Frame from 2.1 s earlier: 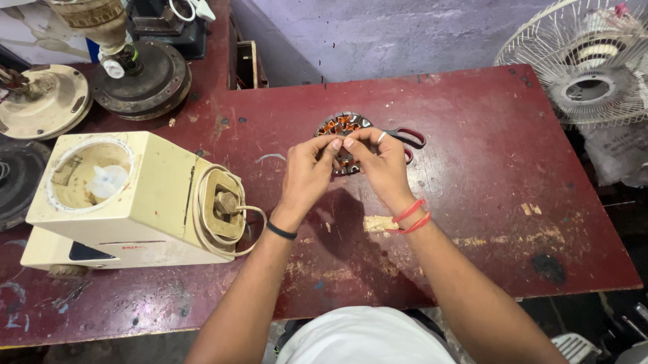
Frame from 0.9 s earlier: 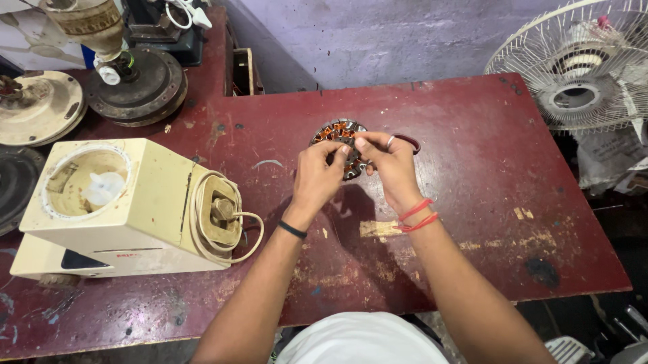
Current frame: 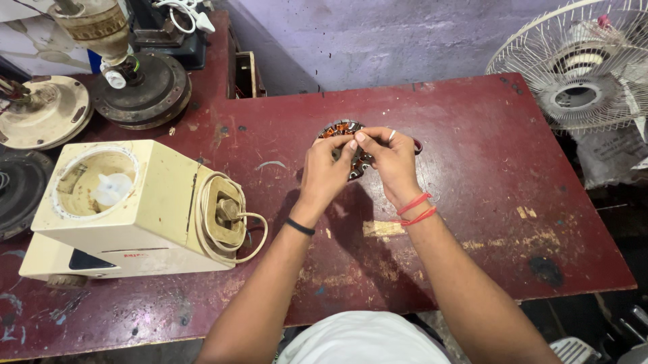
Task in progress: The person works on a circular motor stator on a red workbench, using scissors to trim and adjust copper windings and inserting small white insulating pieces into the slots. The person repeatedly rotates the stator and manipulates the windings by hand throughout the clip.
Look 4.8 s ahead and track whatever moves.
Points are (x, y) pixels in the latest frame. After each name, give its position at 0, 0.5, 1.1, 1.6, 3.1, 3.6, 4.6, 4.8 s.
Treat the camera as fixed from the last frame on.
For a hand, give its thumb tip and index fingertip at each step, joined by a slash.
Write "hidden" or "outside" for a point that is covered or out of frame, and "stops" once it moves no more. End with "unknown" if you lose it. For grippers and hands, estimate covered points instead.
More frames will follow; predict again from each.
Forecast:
thin copper wire strand: (355, 140) (366, 138) (361, 149) (361, 152) (366, 151) (367, 150) (365, 153) (367, 155)
left hand: (354, 143)/(352, 138) (350, 146)/(352, 144) (354, 149)/(354, 147) (356, 154)/(357, 149) stops
right hand: (361, 136)/(358, 135) (384, 127)/(385, 120) (367, 157)/(370, 152) (367, 159)/(371, 156) (372, 143)/(376, 144) (373, 151)/(373, 146) (370, 158)/(373, 153) (372, 160)/(376, 156)

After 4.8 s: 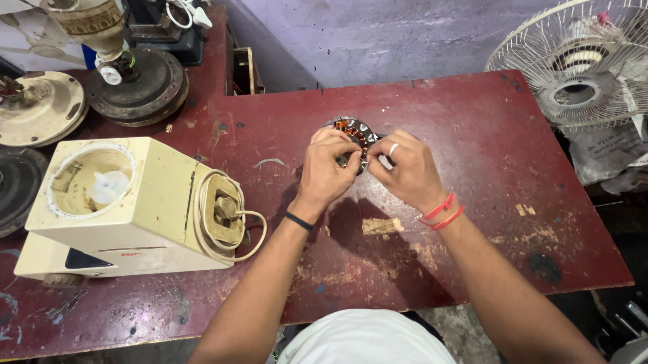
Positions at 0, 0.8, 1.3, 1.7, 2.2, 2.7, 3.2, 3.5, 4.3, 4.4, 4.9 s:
scissors with black and red handles: hidden (383, 141) (383, 141) (383, 141) (383, 141) (382, 141) (385, 144) (398, 149) (379, 177) (389, 175) (415, 178)
thin copper wire strand: (364, 154) (364, 156) (368, 147) (359, 148) (366, 146) (358, 143) (360, 142) (360, 140) (360, 142) (360, 142) (351, 148)
right hand: (370, 158)/(374, 155) (368, 165)/(370, 161) (388, 139)/(383, 143) (366, 148)/(362, 146) (372, 135)/(369, 139) (394, 159)/(391, 144) (395, 155)/(397, 133) (411, 167)/(412, 148) (367, 205)/(374, 198) (372, 198)/(377, 193) (420, 204)/(432, 190)

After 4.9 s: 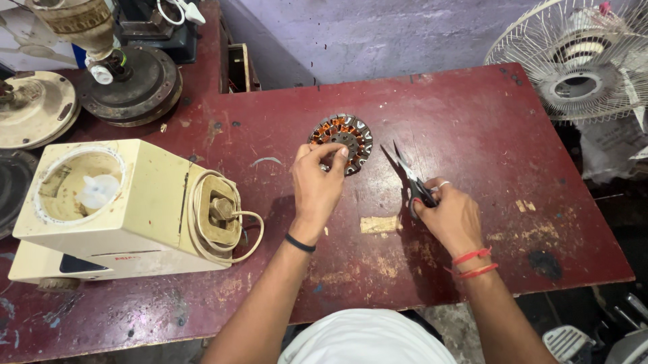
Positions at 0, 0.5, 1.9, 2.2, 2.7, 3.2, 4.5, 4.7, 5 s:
scissors with black and red handles: (412, 178) (406, 195) stops
thin copper wire strand: (347, 149) (365, 153) (358, 148) stops
right hand: (417, 204)/(430, 189) (380, 159)/(378, 149) (370, 145)/(363, 144) (367, 148)/(361, 145) (362, 149)/(359, 147) (362, 143)/(362, 144) (356, 148)/(351, 146) stops

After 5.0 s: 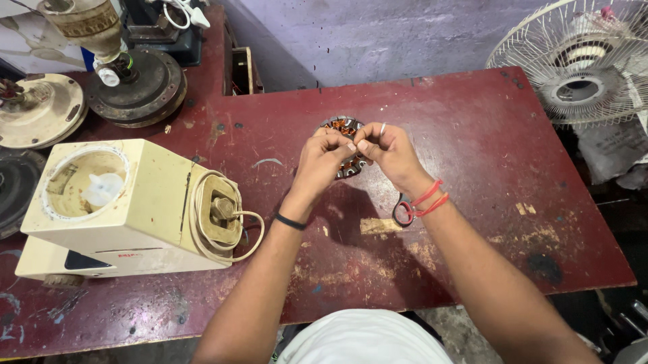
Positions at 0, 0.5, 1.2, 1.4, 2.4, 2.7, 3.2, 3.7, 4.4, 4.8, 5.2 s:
thin copper wire strand: (355, 146) (356, 148) (357, 150) (357, 150) (360, 147) (359, 148) (358, 147) (358, 149) (355, 150) (350, 176) (352, 192)
left hand: (353, 148)/(353, 148) (350, 149)/(347, 151) (351, 152)/(349, 153) (351, 152)/(349, 153) (356, 150)/(354, 150) (355, 151)/(353, 151) (355, 151)/(352, 152) (351, 151)/(349, 146) (341, 156)/(339, 143) (346, 184)/(355, 184) (350, 192)/(360, 196)
right hand: (358, 143)/(355, 144) (366, 153)/(361, 146) (365, 153)/(363, 149) (366, 154)/(364, 150) (370, 143)/(364, 143) (365, 148)/(359, 146) (359, 145)/(360, 144) (365, 146)/(360, 142) (367, 148)/(363, 142) (363, 167)/(352, 166) (358, 173)/(348, 175)

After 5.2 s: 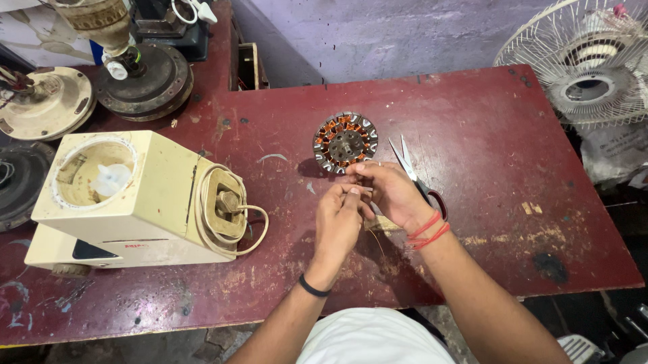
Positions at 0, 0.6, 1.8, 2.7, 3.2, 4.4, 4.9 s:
thin copper wire strand: (356, 188) (360, 189) (361, 189) (362, 191) (363, 191) (369, 201) (366, 175)
left hand: (355, 188)/(365, 193) (360, 192)/(367, 196) (364, 191)/(371, 204) (363, 194)/(365, 205) (364, 194)/(365, 207) (373, 212)/(374, 219) (377, 193)/(381, 202)
right hand: (363, 169)/(353, 171) (359, 169)/(355, 174) (360, 170)/(356, 178) (361, 172)/(362, 176) (361, 171)/(362, 176) (362, 175)/(360, 152) (349, 147)/(348, 137)

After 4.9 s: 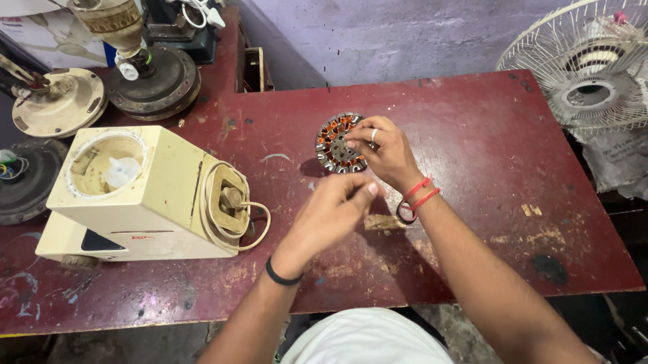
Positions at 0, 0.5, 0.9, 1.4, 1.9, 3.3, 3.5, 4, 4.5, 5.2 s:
thin copper wire strand: (364, 172) (347, 132) (350, 125) (349, 127) (342, 128) (349, 135) (350, 140) (354, 163) (359, 181) hidden
left hand: (374, 188)/(378, 197) (336, 133)/(347, 142) (337, 124)/(348, 133) (337, 124)/(349, 131) (335, 124)/(345, 132) (341, 128)/(355, 137) (341, 135)/(353, 142) (354, 157)/(365, 166) (391, 267)/(395, 260) (436, 253)/(444, 267)
right hand: (349, 145)/(348, 136) (356, 120)/(357, 117) (358, 117)/(359, 110) (352, 126)/(349, 111) (344, 123)/(340, 114) (353, 124)/(345, 122) (355, 126)/(347, 122) (355, 126)/(350, 119) (354, 127)/(350, 119) (351, 127)/(354, 115)

